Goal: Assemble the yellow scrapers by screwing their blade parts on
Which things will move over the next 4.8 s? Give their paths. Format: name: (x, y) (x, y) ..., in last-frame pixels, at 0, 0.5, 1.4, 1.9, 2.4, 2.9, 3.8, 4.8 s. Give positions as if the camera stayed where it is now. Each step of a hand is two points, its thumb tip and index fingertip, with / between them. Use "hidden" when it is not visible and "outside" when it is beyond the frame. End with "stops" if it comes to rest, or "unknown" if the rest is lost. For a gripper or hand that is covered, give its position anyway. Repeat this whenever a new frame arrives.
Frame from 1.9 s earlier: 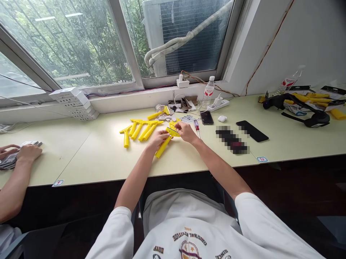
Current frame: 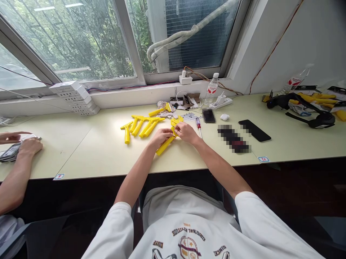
red and purple handled screwdriver: (200, 127) (200, 127) (200, 127) (200, 127) (199, 128) (200, 118) (198, 118) (194, 118)
right hand: (176, 131)/(176, 132) (176, 130)/(177, 130) (177, 135)/(178, 133) (181, 127)/(181, 128) (194, 120)/(196, 121) (208, 104)/(209, 110) (203, 105)/(206, 110) (197, 107)/(199, 104)

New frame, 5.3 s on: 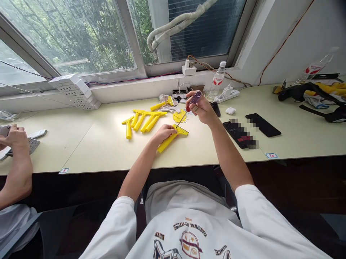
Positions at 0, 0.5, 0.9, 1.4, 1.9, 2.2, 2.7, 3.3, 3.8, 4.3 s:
red and purple handled screwdriver: (188, 109) (198, 109) (196, 109) (190, 110) stops
right hand: (188, 103)/(192, 97) (201, 98)/(204, 99) (202, 103)/(201, 100) (193, 109)/(189, 99) (195, 107)/(191, 96) (190, 110)/(190, 102) (190, 108)/(192, 104) (190, 110)/(190, 102) (193, 108)/(191, 101) (194, 107)/(193, 96)

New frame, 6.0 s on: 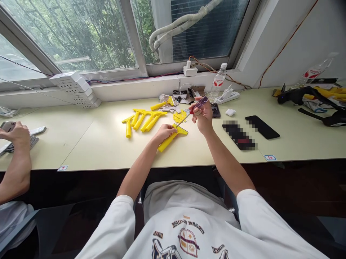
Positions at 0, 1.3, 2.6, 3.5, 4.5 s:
right hand: (194, 109)/(195, 100) (195, 108)/(198, 100) (198, 109)/(200, 91) (198, 108)/(206, 92) (191, 110)/(201, 90)

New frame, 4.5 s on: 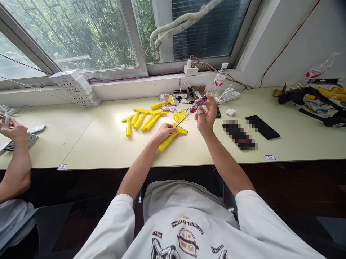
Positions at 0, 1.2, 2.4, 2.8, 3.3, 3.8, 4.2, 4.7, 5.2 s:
right hand: (191, 109)/(202, 90) (193, 111)/(199, 94) (196, 108)/(197, 100) (192, 109)/(196, 105) (193, 109)/(192, 101) (193, 110)/(191, 101) (190, 110)/(196, 108) (195, 108)/(189, 103) (190, 110)/(196, 109)

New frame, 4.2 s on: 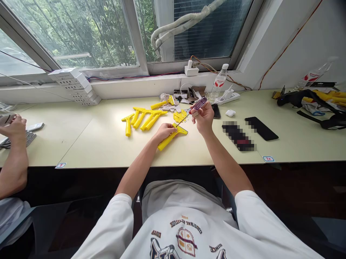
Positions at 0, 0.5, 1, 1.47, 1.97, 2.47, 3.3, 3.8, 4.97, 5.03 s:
yellow scraper: (170, 137) (170, 137) (170, 137) (170, 137) (171, 137) (170, 137) (170, 137) (170, 136) (166, 129) (165, 129)
red and purple handled screwdriver: (192, 111) (189, 111) (190, 111) (191, 110) (193, 111) (193, 111) (196, 110) (202, 122) (208, 123) (208, 123)
right hand: (190, 110)/(197, 108) (195, 108)/(190, 104) (191, 110)/(196, 109) (192, 110)/(191, 102) (190, 111)/(192, 107) (191, 110)/(193, 107) (182, 112)/(181, 117) (198, 126)/(198, 127) (189, 117)/(190, 114) (190, 111)/(191, 107)

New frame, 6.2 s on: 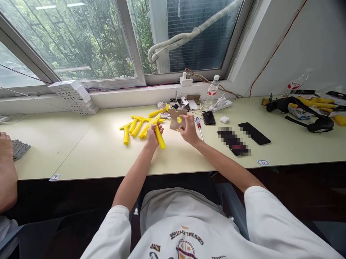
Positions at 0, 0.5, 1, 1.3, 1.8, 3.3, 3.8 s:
yellow scraper: (158, 133) (160, 124) (164, 125) (168, 128) (175, 129) (158, 130) (161, 105)
cardboard packaging sleeve: (178, 119) (173, 131) (172, 130) (168, 133) (173, 128) (144, 120) (162, 94)
left hand: (157, 123)/(158, 123) (155, 119)/(154, 118) (165, 124)/(164, 121) (165, 123)/(165, 123) (172, 128)/(171, 123) (147, 118)/(155, 117) (162, 96)/(160, 98)
right hand: (181, 128)/(179, 117) (174, 137)/(174, 126) (172, 135)/(174, 127) (171, 134)/(175, 130) (174, 128)/(177, 130) (167, 143)/(170, 144) (168, 145)/(167, 145)

